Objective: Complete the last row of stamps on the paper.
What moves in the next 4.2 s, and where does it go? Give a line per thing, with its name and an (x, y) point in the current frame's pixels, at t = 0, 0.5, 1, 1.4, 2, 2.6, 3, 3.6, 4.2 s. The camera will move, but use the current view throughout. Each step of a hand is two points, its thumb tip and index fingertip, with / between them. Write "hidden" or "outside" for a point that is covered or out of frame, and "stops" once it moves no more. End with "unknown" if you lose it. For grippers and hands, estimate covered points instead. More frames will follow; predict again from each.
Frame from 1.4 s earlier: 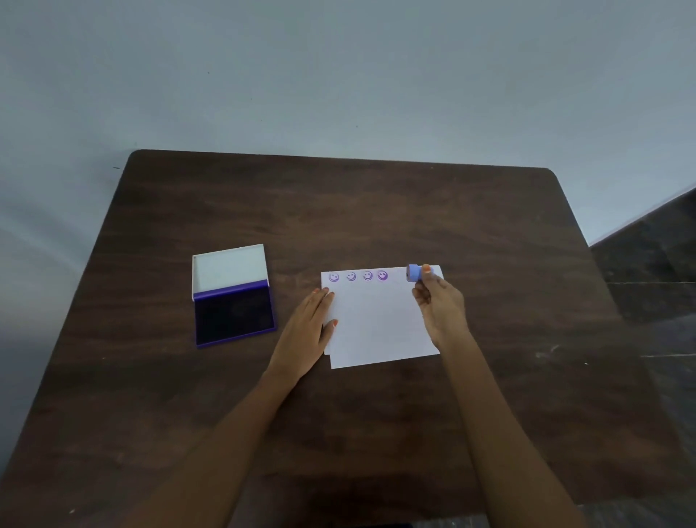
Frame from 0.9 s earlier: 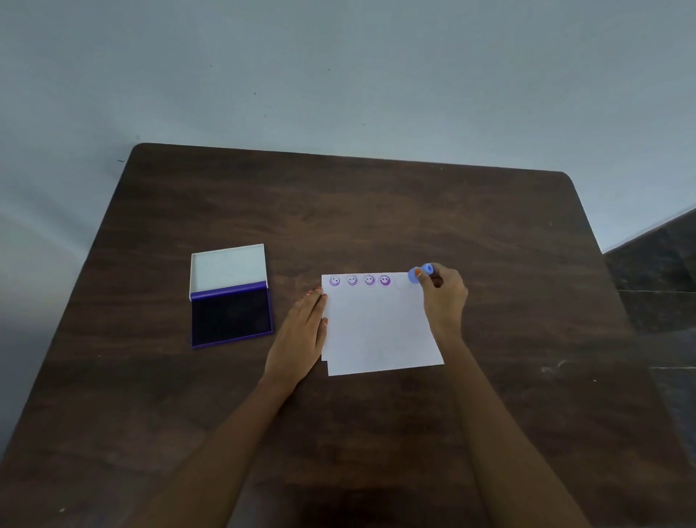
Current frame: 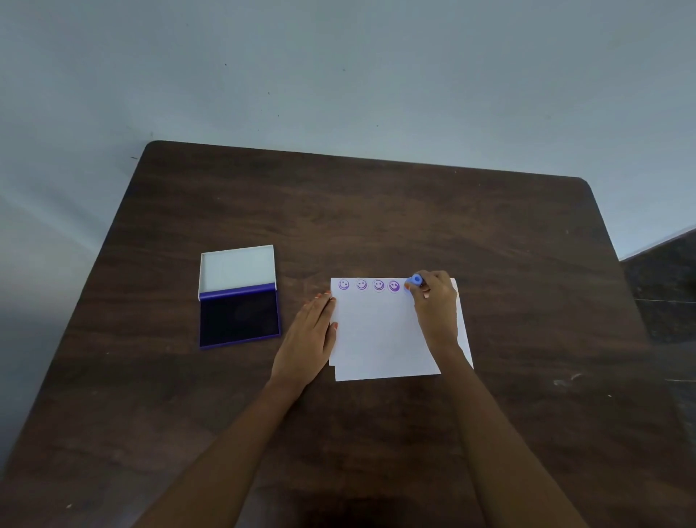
small blue smiley stamp: (413, 283) (411, 285) (411, 285) (413, 284) (411, 282) (462, 269) (459, 279) (453, 284) (451, 297)
right hand: (409, 281)/(415, 275) (413, 268)/(414, 281) (411, 271)/(413, 282) (412, 270)/(417, 277) (412, 271)/(405, 273) (468, 268)/(463, 262) (465, 281)/(460, 274) (453, 287)/(450, 282) (454, 301)/(451, 289)

